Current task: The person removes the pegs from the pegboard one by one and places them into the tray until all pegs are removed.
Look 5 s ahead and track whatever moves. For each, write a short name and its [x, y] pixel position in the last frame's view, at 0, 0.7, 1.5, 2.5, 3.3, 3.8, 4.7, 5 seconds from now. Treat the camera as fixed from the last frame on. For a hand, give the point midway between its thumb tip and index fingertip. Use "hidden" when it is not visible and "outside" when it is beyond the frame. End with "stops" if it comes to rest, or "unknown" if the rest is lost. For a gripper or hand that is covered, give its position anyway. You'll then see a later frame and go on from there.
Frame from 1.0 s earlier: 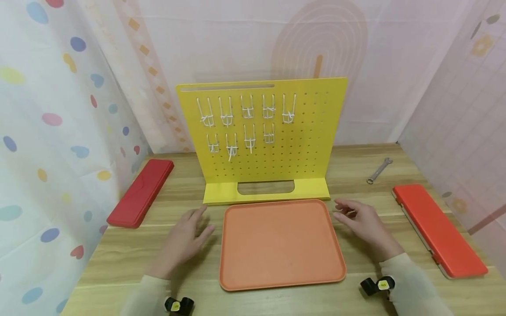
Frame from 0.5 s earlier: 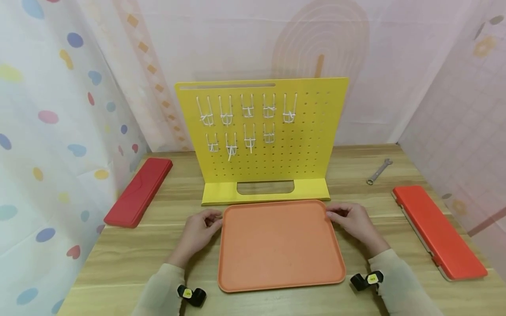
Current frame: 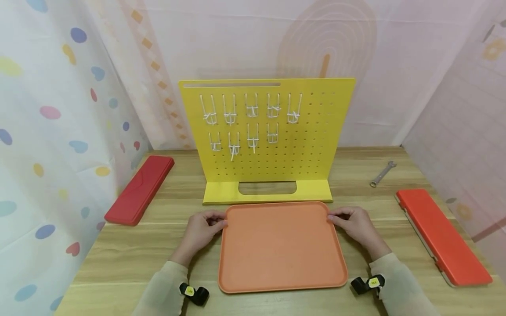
left hand: [216, 219] [218, 219] [218, 218] [191, 137] [203, 119] stops

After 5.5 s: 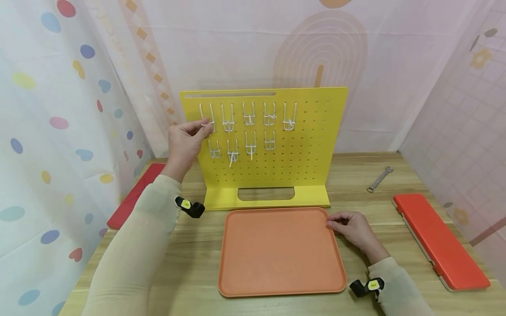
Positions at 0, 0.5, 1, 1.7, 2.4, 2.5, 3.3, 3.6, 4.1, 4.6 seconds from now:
white metal peg hook: [207, 118] [207, 118] [206, 130] [243, 178] [301, 218] [305, 219] [310, 216] stops
left hand: [202, 124] [200, 124] [198, 138] [230, 184] [291, 215] [295, 216] [298, 212] [298, 213] stops

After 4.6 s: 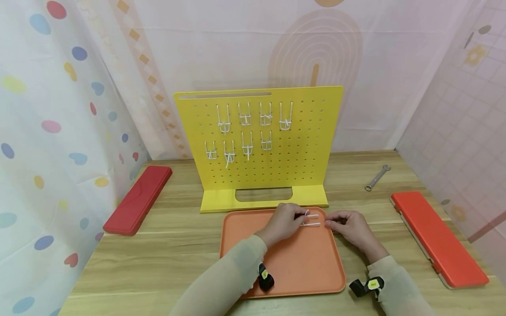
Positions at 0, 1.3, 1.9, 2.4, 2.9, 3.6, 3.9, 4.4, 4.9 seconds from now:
left hand: [297, 217] [228, 189] [195, 167] [200, 157] [203, 155] [203, 155] stops

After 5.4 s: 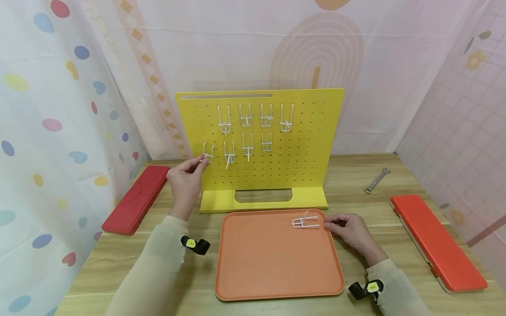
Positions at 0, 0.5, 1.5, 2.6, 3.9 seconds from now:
white metal peg hook: [208, 154] [209, 173] [249, 199] [311, 234] [313, 238]
left hand: [196, 158] [195, 174] [235, 195] [302, 226] [305, 232]

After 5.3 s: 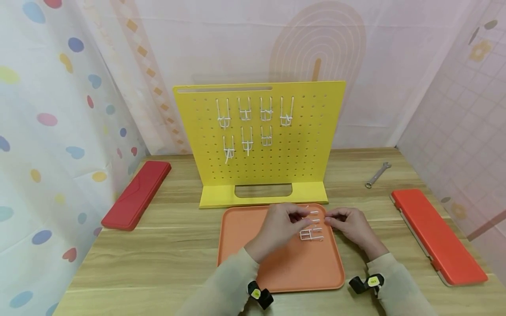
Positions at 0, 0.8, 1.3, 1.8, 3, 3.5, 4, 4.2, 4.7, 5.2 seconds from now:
left hand: [299, 218] [237, 179] [208, 165] [216, 156] [222, 154] [223, 155] [222, 154] stops

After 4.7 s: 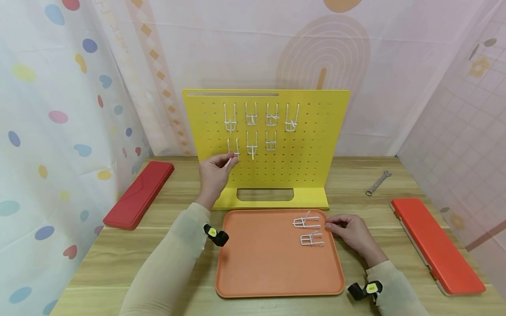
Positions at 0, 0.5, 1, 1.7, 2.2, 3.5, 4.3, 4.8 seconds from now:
white metal peg hook: [232, 153] [232, 153] [231, 160] [234, 183] [250, 198] [312, 249] [317, 259] [317, 259]
left hand: [227, 156] [224, 157] [222, 165] [223, 181] [235, 193] [298, 241] [305, 254] [306, 255]

